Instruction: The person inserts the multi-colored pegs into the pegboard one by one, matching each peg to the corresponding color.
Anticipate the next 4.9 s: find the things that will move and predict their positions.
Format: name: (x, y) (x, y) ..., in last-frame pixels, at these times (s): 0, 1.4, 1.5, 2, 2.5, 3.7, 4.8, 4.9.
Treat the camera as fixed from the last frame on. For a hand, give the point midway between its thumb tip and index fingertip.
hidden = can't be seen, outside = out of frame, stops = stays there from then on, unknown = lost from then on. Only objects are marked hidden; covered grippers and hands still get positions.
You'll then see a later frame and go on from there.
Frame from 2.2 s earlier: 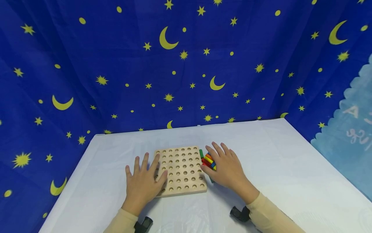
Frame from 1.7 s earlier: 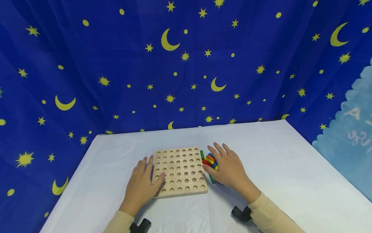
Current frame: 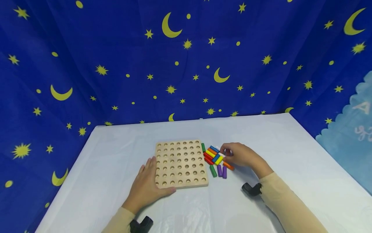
white peg: (221, 155) (210, 140) (207, 138) (197, 136) (191, 137) stops
white peg: hidden hidden hidden hidden hidden (218, 147) (214, 137) (212, 136)
right hand: (221, 158) (207, 143) (204, 141) (193, 137) (188, 140) (216, 146) (212, 139) (209, 138)

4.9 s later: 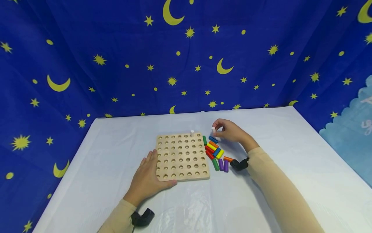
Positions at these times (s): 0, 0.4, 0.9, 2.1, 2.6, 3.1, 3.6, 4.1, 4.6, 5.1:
white peg: (213, 130) (203, 129) (199, 130) stops
blue peg: (213, 139) (213, 139) (213, 139) (213, 139) (213, 138) (215, 138) (215, 136) (207, 131) (196, 135) (193, 136)
right hand: (211, 132) (201, 131) (197, 132) (199, 132) (211, 138) (213, 141) (213, 138) (205, 133) (194, 136) (191, 139)

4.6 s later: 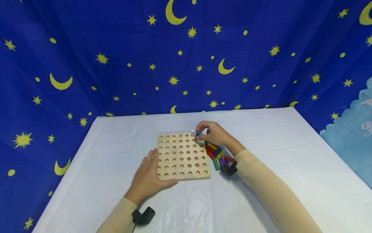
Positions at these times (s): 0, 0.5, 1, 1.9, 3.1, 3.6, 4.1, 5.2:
blue peg: (218, 151) (218, 151) (218, 151) (218, 151) (217, 149) (218, 148) (222, 147) (214, 134)
right hand: (195, 136) (192, 138) (192, 141) (215, 145) (217, 148) (216, 148) (220, 148) (211, 137)

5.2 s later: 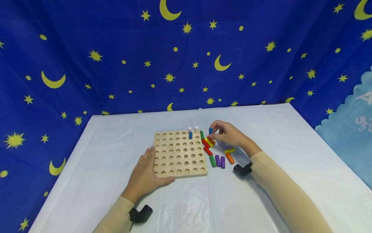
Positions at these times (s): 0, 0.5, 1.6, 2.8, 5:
blue peg: (211, 131) (201, 131) (197, 133) stops
yellow peg: (230, 151) (230, 151) (230, 151) (230, 151) (204, 135)
right hand: (208, 134) (199, 134) (195, 136) (220, 142) (202, 138)

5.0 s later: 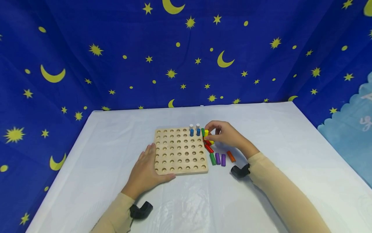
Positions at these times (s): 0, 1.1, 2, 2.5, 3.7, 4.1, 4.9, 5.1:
yellow peg: (206, 133) (193, 137) stops
yellow peg: (212, 142) hidden hidden (210, 139) (213, 140) (211, 136) (201, 135) (200, 135)
right hand: (204, 136) (190, 138) (196, 134) (207, 138) (210, 142) (207, 138) (199, 137) (198, 137)

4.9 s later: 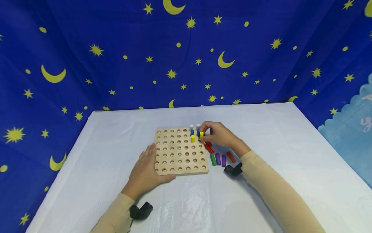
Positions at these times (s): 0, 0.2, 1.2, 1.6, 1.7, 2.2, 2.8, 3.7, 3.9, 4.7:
orange peg: hidden hidden hidden (212, 134) (212, 134) (214, 134) (214, 135) (211, 133) (207, 135) (196, 140)
right hand: (199, 137) (198, 137) (198, 138) (209, 130) (211, 131) (212, 134) (211, 137) (208, 136) (204, 138) (192, 144)

